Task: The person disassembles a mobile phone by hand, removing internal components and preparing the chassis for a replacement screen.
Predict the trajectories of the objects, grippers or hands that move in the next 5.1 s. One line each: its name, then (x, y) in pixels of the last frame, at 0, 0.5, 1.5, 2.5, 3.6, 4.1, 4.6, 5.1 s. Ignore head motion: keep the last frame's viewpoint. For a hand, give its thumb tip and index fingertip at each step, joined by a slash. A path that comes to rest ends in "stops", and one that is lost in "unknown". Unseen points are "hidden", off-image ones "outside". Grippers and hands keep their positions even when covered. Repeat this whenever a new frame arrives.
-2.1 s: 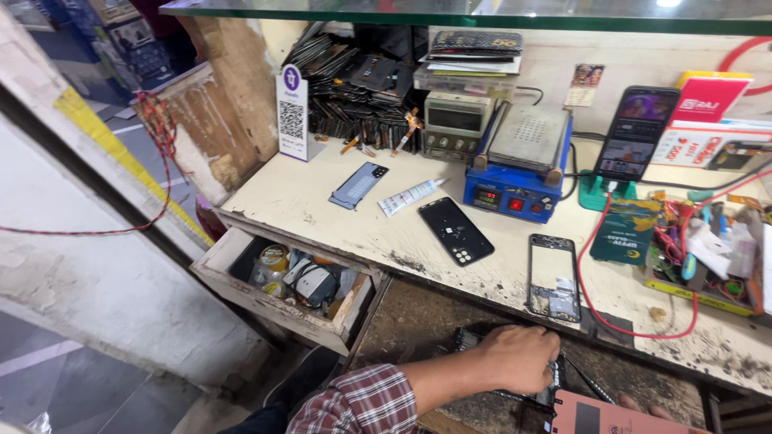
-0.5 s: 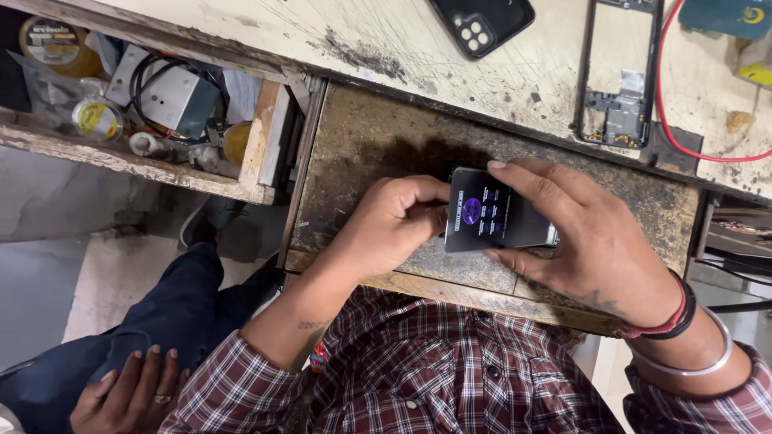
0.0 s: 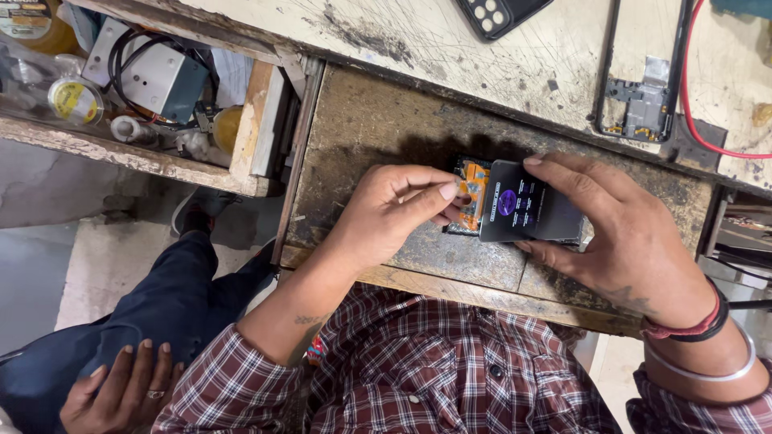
left hand: (449, 188)/(462, 185) (454, 188)/(467, 192) (462, 207)/(459, 179) (469, 217)/(464, 187) (475, 218)/(473, 188) (476, 215)/(479, 185) (467, 205)/(473, 173) (477, 204)/(481, 176)
right hand: (527, 254)/(532, 161) (535, 253)/(534, 165) (550, 255)/(530, 173) (556, 253)/(534, 171) (555, 249)/(534, 173) (555, 260)/(533, 189) unknown

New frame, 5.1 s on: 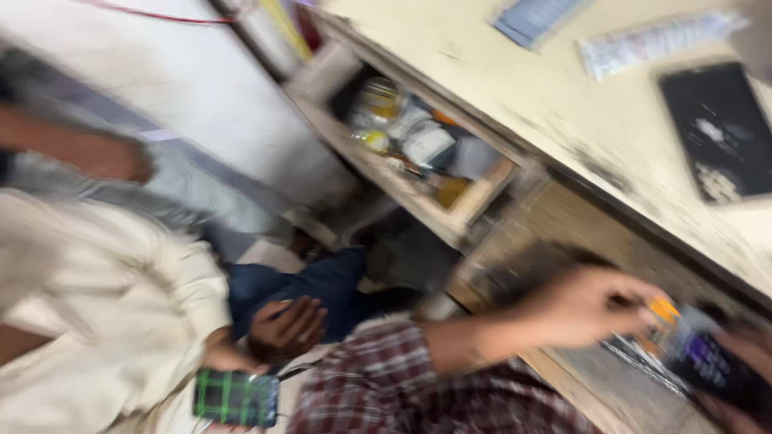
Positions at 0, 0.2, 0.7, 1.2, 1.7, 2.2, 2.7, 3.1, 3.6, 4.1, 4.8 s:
replacement phone screen with orange flex cable: (718, 364) (721, 369) (740, 373) (737, 371) (737, 372) (739, 372) (739, 369) (737, 369) (733, 368) stops

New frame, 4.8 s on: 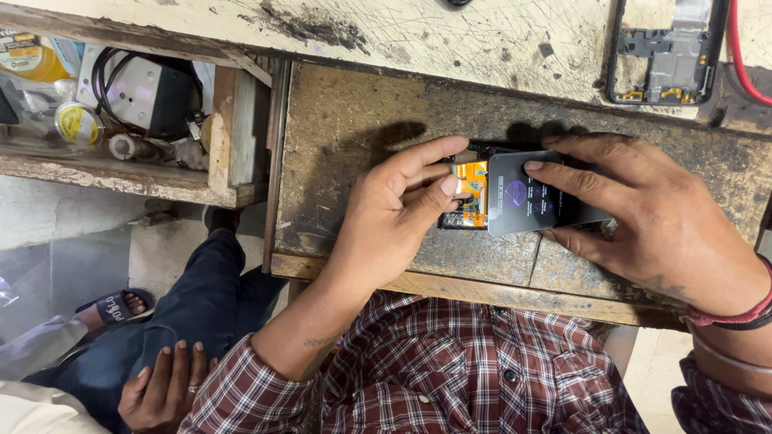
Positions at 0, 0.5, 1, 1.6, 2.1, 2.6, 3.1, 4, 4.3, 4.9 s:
replacement phone screen with orange flex cable: (549, 192) (545, 192) (544, 193) (547, 194) (549, 193) (550, 191) (560, 191) (572, 189) (574, 189) (578, 191)
left hand: (457, 184)/(461, 142) (460, 188)/(461, 138) (458, 192)/(452, 138) (460, 195)/(442, 139) (461, 196)/(444, 142) (463, 194)/(447, 141) (467, 196)/(447, 137) (479, 199)/(465, 138) (481, 200)/(467, 139) (482, 204)/(472, 147)
right hand: (552, 240)/(535, 169) (553, 239)/(536, 169) (551, 239)/(535, 172) (552, 237)/(540, 174) (553, 235)/(541, 173) (556, 233)/(542, 173) (567, 234)/(551, 179) (579, 228)/(564, 174) (578, 228)/(566, 174) (585, 230)/(574, 176)

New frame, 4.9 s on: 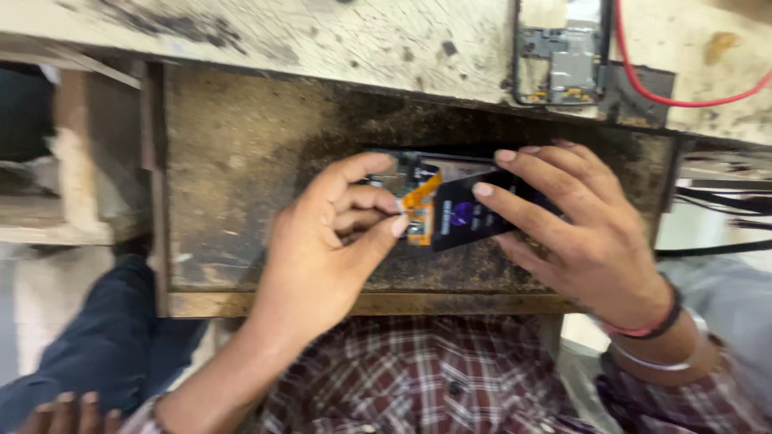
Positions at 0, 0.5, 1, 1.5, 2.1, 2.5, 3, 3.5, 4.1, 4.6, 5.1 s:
replacement phone screen with orange flex cable: (492, 205) (493, 207) (500, 206) (537, 226) (562, 235) (618, 224) (584, 233) (481, 241) (460, 216) (458, 212) (457, 208)
opened phone chassis with battery and circuit board: (442, 188) (442, 188) (442, 188) (456, 194) (449, 193) (455, 190) (449, 193) (440, 199) stops
left hand: (400, 226)/(385, 165) (400, 221)/(387, 166) (398, 213)/(388, 165) (441, 207)/(458, 138) (431, 204)/(440, 151) (490, 211)/(502, 137) (479, 191)/(499, 155) (393, 218)/(396, 172) (375, 233)/(397, 199) (366, 237)/(395, 196) (374, 225)/(394, 193)
right hand: (505, 241)/(486, 191) (507, 239)/(485, 189) (514, 241)/(493, 191) (541, 262)/(542, 199) (551, 277)/(571, 213) (592, 286)/(635, 208) (570, 297)/(602, 211) (493, 282)/(484, 224) (477, 251)/(444, 206) (481, 245)/(445, 196) (483, 243)/(445, 194)

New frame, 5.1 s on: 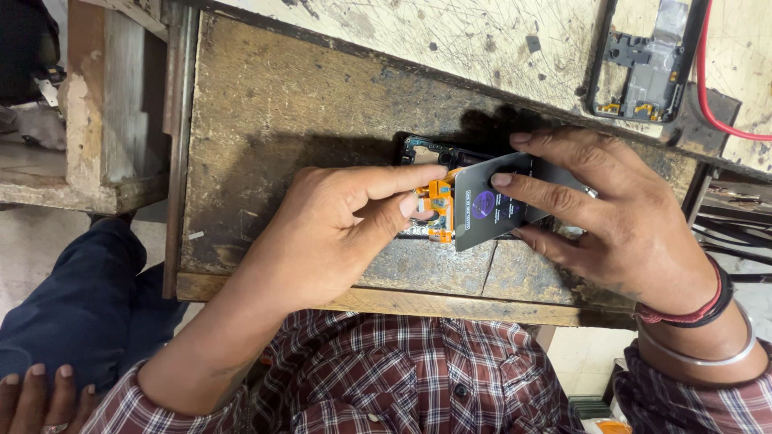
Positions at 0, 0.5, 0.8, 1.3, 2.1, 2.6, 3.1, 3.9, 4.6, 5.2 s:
replacement phone screen with orange flex cable: (509, 198) (506, 196) (506, 196) (503, 196) (501, 195) (500, 194) (499, 195) (496, 192) (502, 180) (497, 180)
left hand: (417, 205)/(438, 173) (416, 201)/(437, 172) (423, 206)/(443, 168) (412, 206)/(435, 153) (399, 195)/(414, 152) (405, 199)/(419, 145) (405, 205)/(414, 144) (403, 199)/(411, 147) (410, 208)/(414, 133) (404, 203)/(407, 129)
right hand: (521, 238)/(501, 181) (522, 235)/(496, 180) (521, 233)/(498, 177) (521, 236)/(494, 180) (512, 237)/(487, 179) (510, 238)/(487, 179) (509, 239)/(484, 181) (504, 240)/(480, 182) (423, 225)/(422, 212) (411, 223)/(421, 220)

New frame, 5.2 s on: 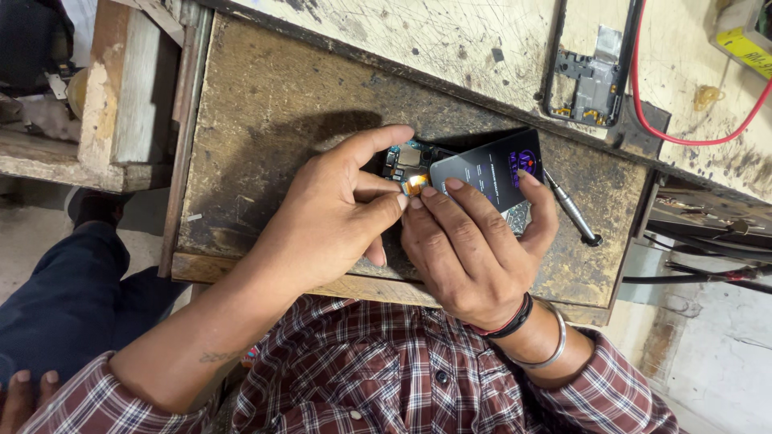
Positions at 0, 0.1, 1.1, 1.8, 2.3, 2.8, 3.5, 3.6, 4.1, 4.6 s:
left hand: (403, 196)/(406, 130) (402, 198)/(406, 130) (402, 210)/(415, 135) (401, 195)/(410, 195) (406, 190)/(408, 197) (405, 188)/(410, 196) (413, 186)/(422, 186) (413, 187)/(423, 187) (415, 184)/(424, 185) (424, 193)/(426, 180)
right hand: (408, 215)/(418, 211) (406, 216)/(417, 211) (424, 206)/(438, 208) (432, 202)/(443, 209) (429, 204)/(440, 206) (427, 206)/(441, 203) (440, 201)/(445, 201) (440, 200)/(447, 201) (431, 207)/(447, 203) (436, 191)/(449, 199)

